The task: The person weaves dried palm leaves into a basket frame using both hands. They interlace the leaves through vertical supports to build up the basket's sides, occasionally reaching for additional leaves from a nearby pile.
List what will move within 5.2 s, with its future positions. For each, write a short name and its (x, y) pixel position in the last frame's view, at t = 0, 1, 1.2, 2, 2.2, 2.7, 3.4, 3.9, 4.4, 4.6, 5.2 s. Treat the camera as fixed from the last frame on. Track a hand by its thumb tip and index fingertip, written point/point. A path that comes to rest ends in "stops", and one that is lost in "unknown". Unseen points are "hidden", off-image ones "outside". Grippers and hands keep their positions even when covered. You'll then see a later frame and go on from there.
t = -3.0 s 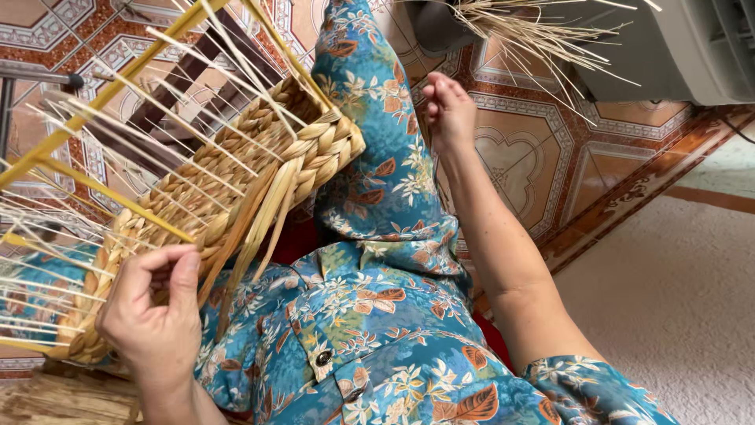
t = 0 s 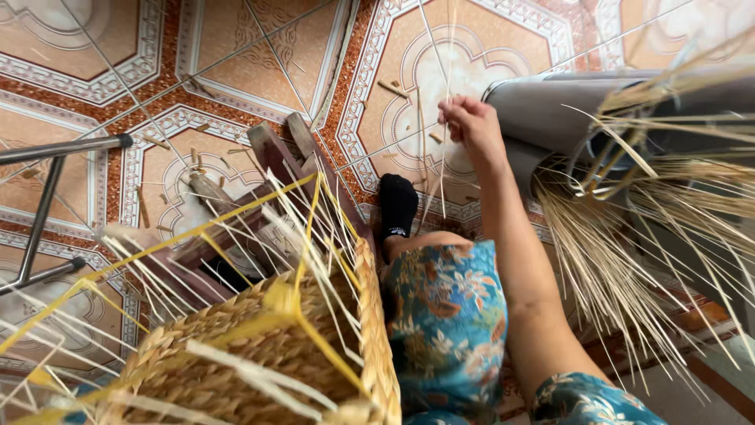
woven basket with yellow frame: (236, 331) (195, 343) (223, 356) (206, 386) (211, 376) (209, 367) (206, 373) (217, 352) (212, 379) (215, 349) (209, 364)
thin pale support stick: (447, 118) (427, 262) (463, 267) (408, 297) (375, 301) (364, 301) (337, 331) hidden hidden hidden hidden
dried palm leaf strand: outside outside outside outside outside (241, 411) outside (159, 400) outside outside outside
left hand: (147, 393)/(144, 390) (104, 388)/(25, 406) (157, 412)/(84, 424) (365, 383)/(337, 379) (341, 361)/(336, 363) (384, 358)/(366, 357) (313, 360)/(314, 338) (320, 334)/(328, 317) (334, 421)/(326, 409) (308, 347)/(289, 340) (298, 342)/(300, 320)
right hand: (434, 83)/(429, 85) (435, 255)/(437, 238) (458, 281)/(472, 245) (484, 276)/(471, 275) (417, 258)/(409, 265) (353, 254)/(345, 261) (337, 368)/(318, 352) (340, 319)/(343, 319) (348, 300)/(344, 304) (345, 311)/(338, 308) (329, 374)/(313, 364)

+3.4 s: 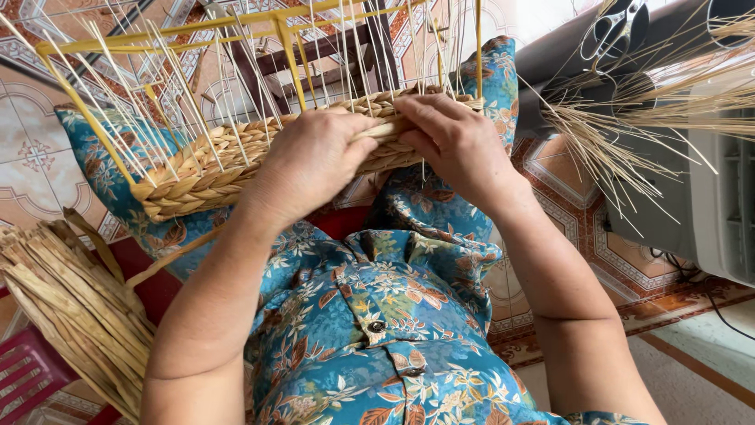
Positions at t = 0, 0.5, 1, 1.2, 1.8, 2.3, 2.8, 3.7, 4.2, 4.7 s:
dried palm leaf strand: (206, 238) (216, 175) (230, 265) (218, 273) (170, 204) (342, 58) (200, 92) (145, 186) (141, 185) (219, 121)
left hand: (378, 140)/(380, 129) (387, 123)/(389, 125) (413, 133)/(410, 122) (373, 135)/(362, 121) (356, 148)/(363, 130) (369, 119)/(376, 125) (358, 131)/(338, 92) (361, 138)/(349, 125) (365, 121)/(364, 117) (350, 156)/(334, 123)
right hand: (405, 133)/(400, 104) (407, 111)/(413, 105) (408, 115)/(405, 116) (407, 118)/(402, 112) (405, 121)/(398, 103) (395, 116)/(397, 105) (386, 116)/(380, 114) (368, 147)/(362, 120) (379, 120)/(377, 108) (366, 125)/(363, 124)

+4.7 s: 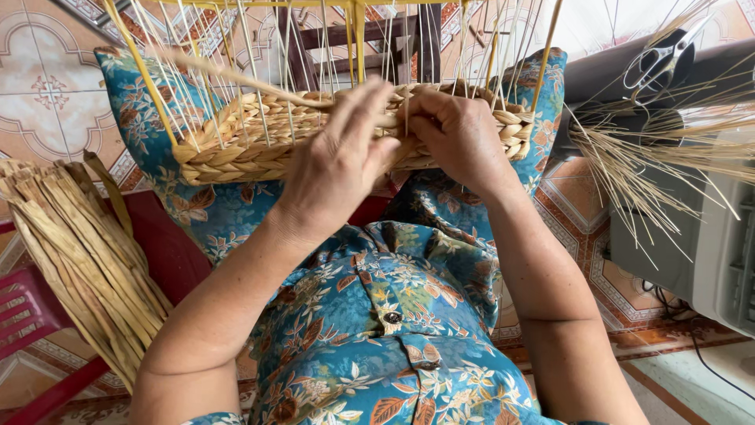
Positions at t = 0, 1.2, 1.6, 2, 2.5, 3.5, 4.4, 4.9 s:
woven basket with yellow frame: (342, 100) (347, 97) (350, 90) (356, 102) (361, 102) (362, 102) (355, 105) (371, 103)
dried palm leaf strand: (260, 86) (308, 53) (356, 45) (152, 144) (172, 210) (287, 202) (132, 140) (313, 60)
left hand: (394, 144)/(385, 107) (380, 120)/(368, 114) (400, 96)/(403, 110) (365, 135)/(346, 84) (360, 154)/(362, 125) (346, 83)/(342, 35) (323, 144)/(324, 129) (356, 110)/(358, 113)
right hand: (409, 116)/(406, 114) (401, 118)/(407, 106) (406, 105)/(400, 102) (393, 119)/(397, 107) (418, 89)/(419, 88) (381, 111)/(380, 114) (368, 136)/(362, 104) (375, 110)/(373, 107)

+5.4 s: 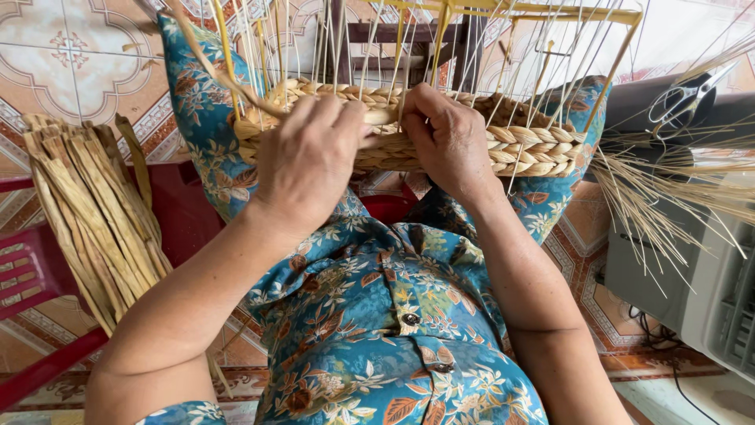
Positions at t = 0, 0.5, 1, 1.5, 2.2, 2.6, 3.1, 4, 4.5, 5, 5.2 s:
woven basket with yellow frame: (401, 106) (408, 103) (399, 105) (406, 100) (418, 105) stops
dried palm leaf strand: (236, 85) (247, 88) (346, 155) (168, 143) (200, 182) (325, 168) (286, 179) stops
long dried palm leaf strand: hidden hidden hidden hidden hidden hidden hidden hidden hidden (103, 199) (74, 277)
left hand: (373, 125)/(359, 105) (385, 117)/(385, 120) (316, 145)/(287, 162) (353, 129)/(360, 114) (388, 99)/(384, 104) (328, 120)/(311, 114) (96, 110)/(91, 99) (88, 119)/(89, 130) (99, 150)/(102, 153) (56, 135)/(42, 126) (29, 120)/(6, 111)
right hand: (408, 116)/(413, 115) (409, 112)/(413, 109) (403, 106)/(408, 93) (404, 118)/(402, 103) (402, 108)/(406, 100) (393, 119)/(393, 111) (475, 107)/(469, 100) (497, 135)/(491, 135) (494, 138)/(489, 137) (492, 149)/(486, 145) (475, 141)/(468, 134)

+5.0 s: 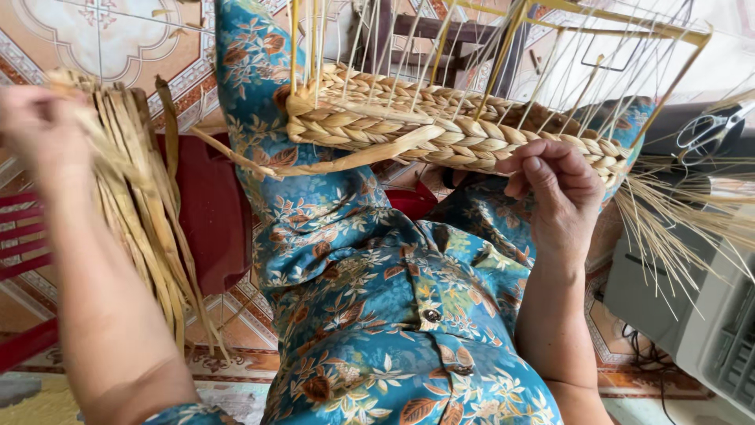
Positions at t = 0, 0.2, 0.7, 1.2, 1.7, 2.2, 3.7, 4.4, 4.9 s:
woven basket with yellow frame: (466, 106) (466, 106) (467, 109) (463, 116) (467, 113) (466, 105) (468, 108) (479, 115) (480, 115)
dried palm leaf strand: (324, 166) (324, 166) (324, 166) (324, 166) (324, 166) (224, 36) (244, 97) hidden hidden
long dried palm leaf strand: (124, 165) (95, 242) (243, 143) (236, 136) (243, 153) (181, 176) (214, 145) (391, 41) (297, 217)
left hand: (84, 94)/(71, 84) (67, 75)/(45, 63) (430, 130)/(423, 120) (421, 138)/(412, 124) (402, 161)/(410, 114) (389, 133)/(370, 97) (364, 119)/(365, 107) (387, 82)/(386, 87) (369, 124)/(394, 104)
right hand: (531, 156)/(526, 152) (516, 146)/(509, 139) (453, 119)/(459, 116) (451, 157)/(457, 154) (442, 94)/(451, 96) (411, 127)/(414, 116) (420, 113)/(420, 101) (410, 109)/(414, 92) (399, 104)/(403, 99)

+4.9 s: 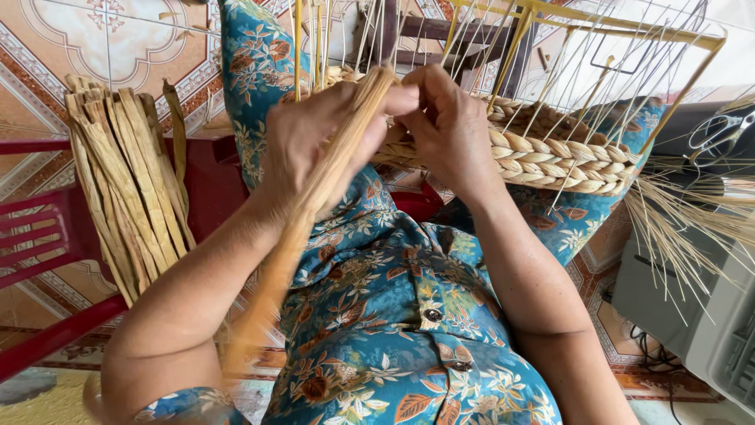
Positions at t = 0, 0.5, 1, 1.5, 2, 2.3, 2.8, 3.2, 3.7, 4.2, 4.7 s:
dried palm leaf strand: hidden hidden hidden (370, 50) (231, 67) (323, 45) (205, 64) (227, 98) (219, 116) (215, 56) hidden
long dried palm leaf strand: (301, 218) (207, 190) (165, 176) (193, 151) (197, 196) (209, 193) (296, 151) (204, 202) (203, 154) (222, 67) (296, 24)
left hand: (372, 127)/(397, 107) (355, 135)/(342, 114) (342, 126)/(347, 116) (373, 105)/(368, 106) (370, 118)/(362, 92) (359, 104)/(360, 103) (317, 103)/(301, 108) (365, 135)/(359, 105) (350, 112)/(349, 96) (363, 92)/(351, 104) (311, 44)/(354, 51)
right hand: (404, 104)/(408, 100) (397, 105)/(401, 98) (401, 114)/(401, 95) (387, 110)/(394, 103) (388, 104)/(391, 102) (389, 102)/(399, 105) (385, 97)/(389, 91) (385, 93)/(398, 94) (406, 77)/(406, 76) (377, 103)/(382, 92) (375, 96)/(375, 98)

